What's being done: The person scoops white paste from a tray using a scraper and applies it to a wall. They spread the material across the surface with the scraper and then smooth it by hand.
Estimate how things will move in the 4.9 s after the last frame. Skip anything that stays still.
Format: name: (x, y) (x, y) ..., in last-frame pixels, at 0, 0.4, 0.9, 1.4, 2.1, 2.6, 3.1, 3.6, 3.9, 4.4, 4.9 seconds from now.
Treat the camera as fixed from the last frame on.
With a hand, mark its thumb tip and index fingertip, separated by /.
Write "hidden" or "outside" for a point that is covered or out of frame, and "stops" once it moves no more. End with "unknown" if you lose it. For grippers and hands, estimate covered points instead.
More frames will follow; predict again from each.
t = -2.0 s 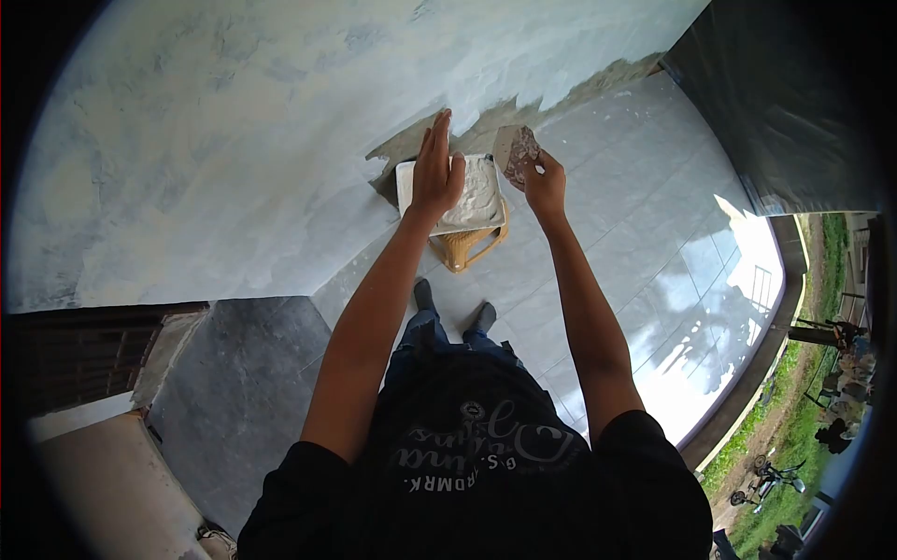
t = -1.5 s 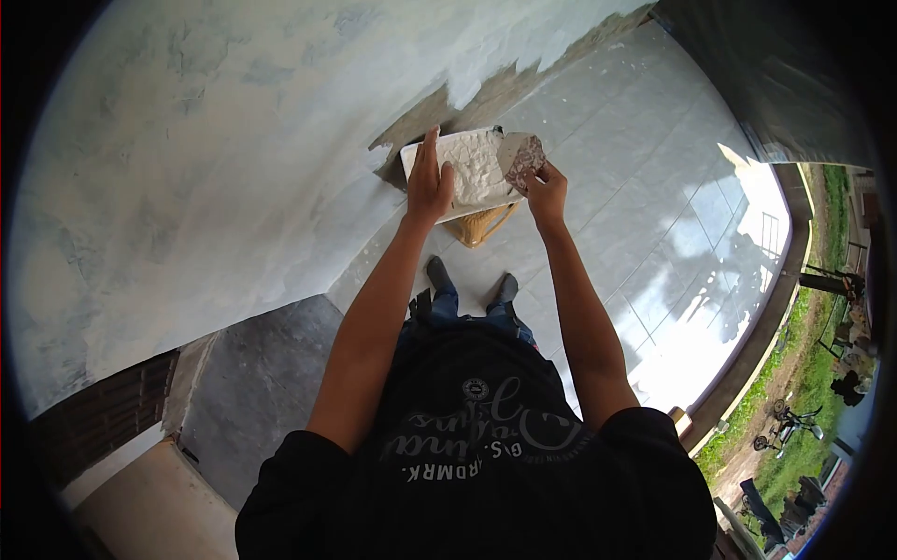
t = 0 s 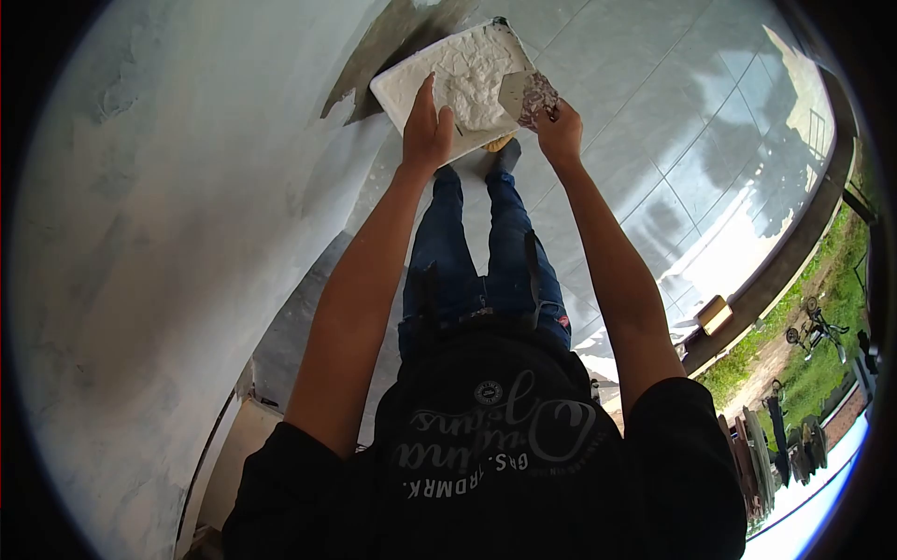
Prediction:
flat paste-covered scraper: (527, 97) (511, 79) (502, 68) (495, 85) (511, 87) (510, 84) (514, 77) (471, 66) (174, 307) hidden hidden
left hand: (447, 107)/(431, 74) (448, 97)/(439, 71) (455, 93)/(448, 70) (445, 104)/(437, 81) (446, 103)/(437, 79) (434, 110)/(423, 80) (408, 129)/(379, 85) (300, 189)/(216, 120) (161, 454)/(71, 432) unknown
right hand: (538, 108)/(541, 109) (522, 87)/(527, 87) (511, 74)/(514, 67) (501, 82)/(501, 80) (508, 90)/(507, 89) (516, 92)/(509, 89) (527, 97)/(517, 83) (501, 110)/(479, 80) (277, 344)/(199, 306) unknown

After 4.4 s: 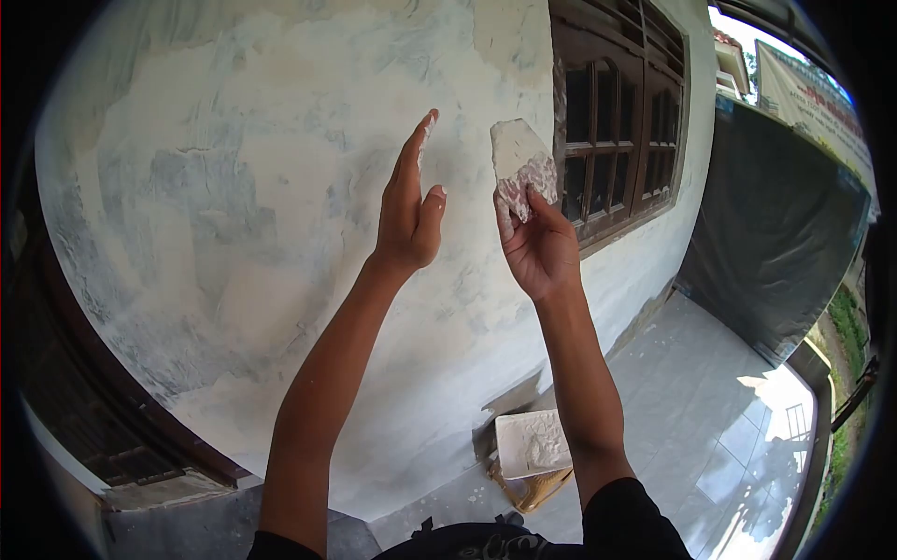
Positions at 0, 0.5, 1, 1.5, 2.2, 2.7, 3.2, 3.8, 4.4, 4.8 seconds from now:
flat paste-covered scraper: (523, 165) (507, 21) (457, 47) (499, 15) (481, 84) (473, 75) (496, 21) (507, 59) (495, 98) (513, 17)
left hand: (436, 188)/(425, 118) (420, 41)/outside (398, 63)/(390, 7) (398, 68)/(398, 14) stops
right hand: (535, 192)/(521, 175) (514, 45)/(516, 38) (479, 72)/(473, 45) (514, 43)/(505, 20) (508, 110)/(505, 90) (498, 94)/(492, 68) (514, 36)/(515, 15) (530, 81)/(523, 59) (522, 113)/(513, 87) (530, 29)/(526, 10)

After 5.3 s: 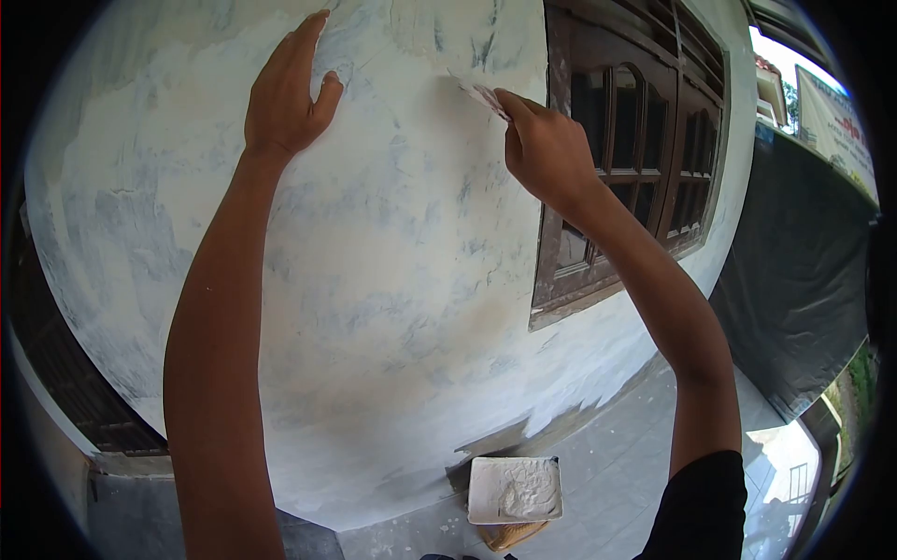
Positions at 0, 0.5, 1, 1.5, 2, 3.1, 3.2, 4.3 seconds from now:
flat paste-covered scraper: (485, 97) (487, 45) (529, 7) (493, 130) (521, 31) (472, 186) (498, 130) (510, 60)
right hand: (513, 136)/(497, 100) (513, 71)/(506, 40) (545, 34)/(537, 7) (525, 159)/(518, 124) (540, 60)/(537, 29) (512, 203)/(500, 165) (527, 162)/(520, 116) (532, 90)/(531, 56)

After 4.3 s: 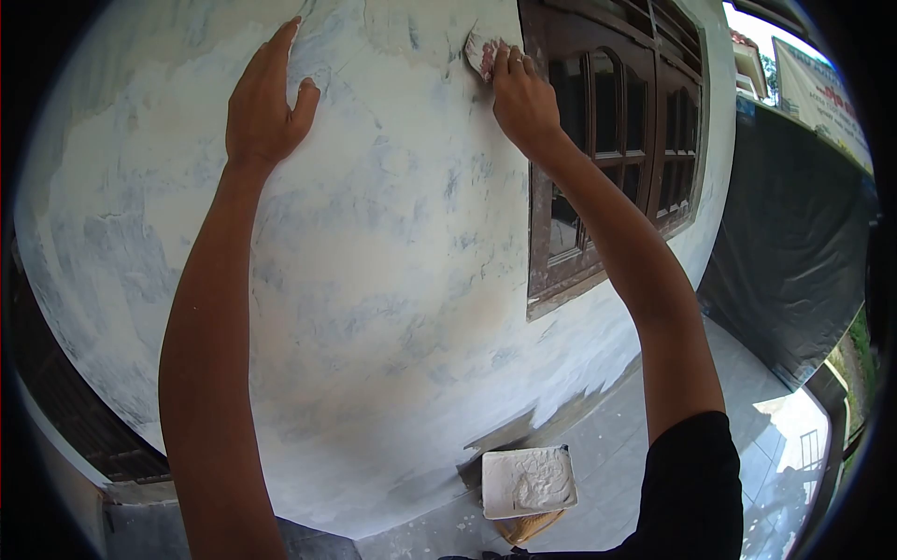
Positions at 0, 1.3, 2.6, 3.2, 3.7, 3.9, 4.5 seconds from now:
flat paste-covered scraper: (486, 53) (500, 11) (488, 17) (513, 5) (461, 172) (488, 44) (436, 180)
right hand: (510, 81)/(507, 47) (515, 43)/(515, 30) (506, 45)/(501, 17) (529, 37)/(523, 1) (496, 197)/(482, 158) (516, 83)/(505, 37) (478, 205)/(458, 167)

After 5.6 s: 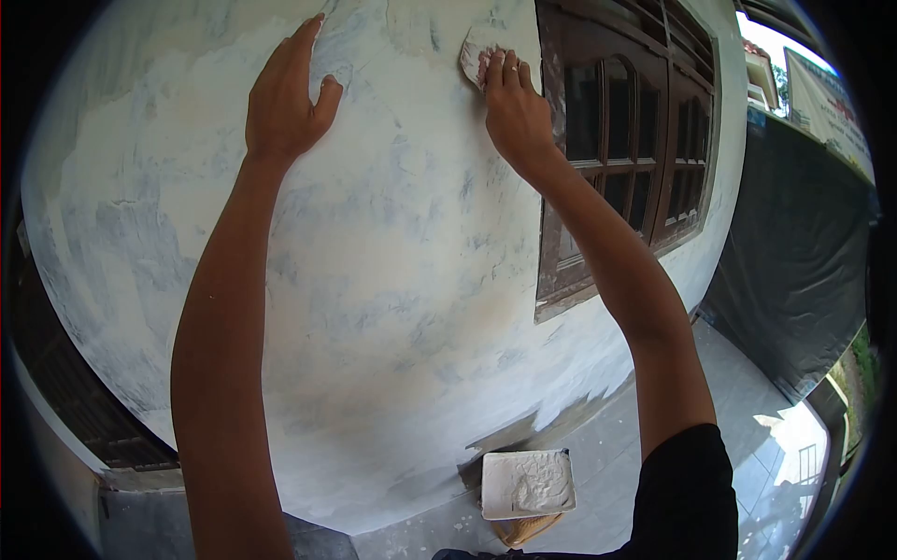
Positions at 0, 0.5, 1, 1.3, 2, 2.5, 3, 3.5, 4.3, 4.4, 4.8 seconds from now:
flat paste-covered scraper: (484, 55) (452, 77) (426, 162) (452, 42) (499, 76) (383, 206) (470, 146) (481, 84) (421, 30) outside (367, 138)
right hand: (501, 90)/(503, 53) (484, 128)/(481, 72) (446, 199)/(441, 157) (477, 82)/(469, 42) (503, 117)/(509, 95) (404, 248)/(404, 203) (486, 161)/(494, 147) (486, 100)/(491, 100) (435, 59)/(433, 30) (462, 19)/outside (402, 177)/(376, 132)

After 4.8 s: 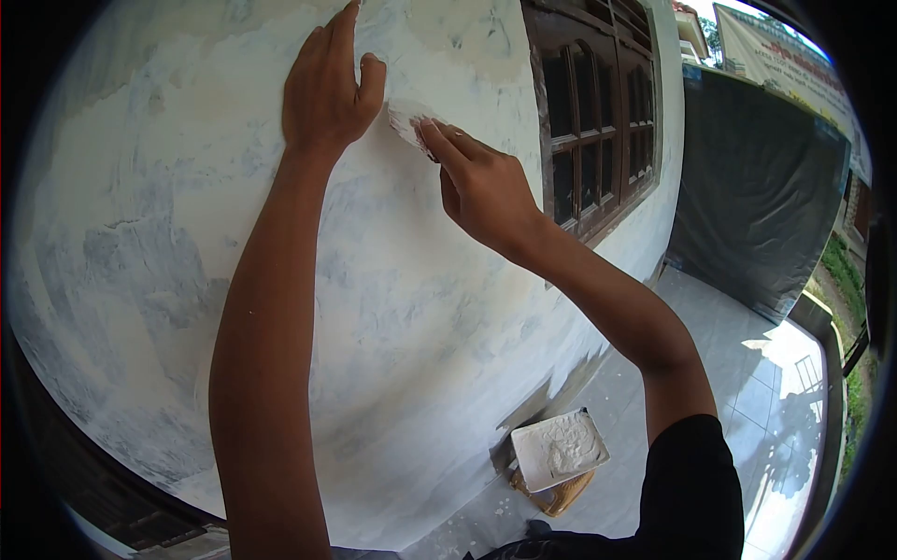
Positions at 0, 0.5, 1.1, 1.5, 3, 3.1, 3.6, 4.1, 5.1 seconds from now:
flat paste-covered scraper: (415, 126) (452, 42) (485, 3) (457, 113) (510, 69) (511, 35) (447, 143) (457, 63) (475, 105)
left hand: (359, 62)/(345, 6) (360, 64)/(344, 10) (362, 63)/(346, 10) (364, 56)/(361, 4) (361, 66)/(346, 14) (363, 62)/(357, 10) (366, 57)/(366, 4) (362, 61)/(356, 7) (361, 62)/(355, 12)
right hand: (451, 161)/(428, 119) (469, 78)/(460, 41) (494, 20)/outside (490, 151)/(471, 114) (523, 101)/(516, 71) (526, 68)/(518, 38) (477, 178)/(460, 133) (469, 105)/(466, 68) (496, 145)/(485, 102)

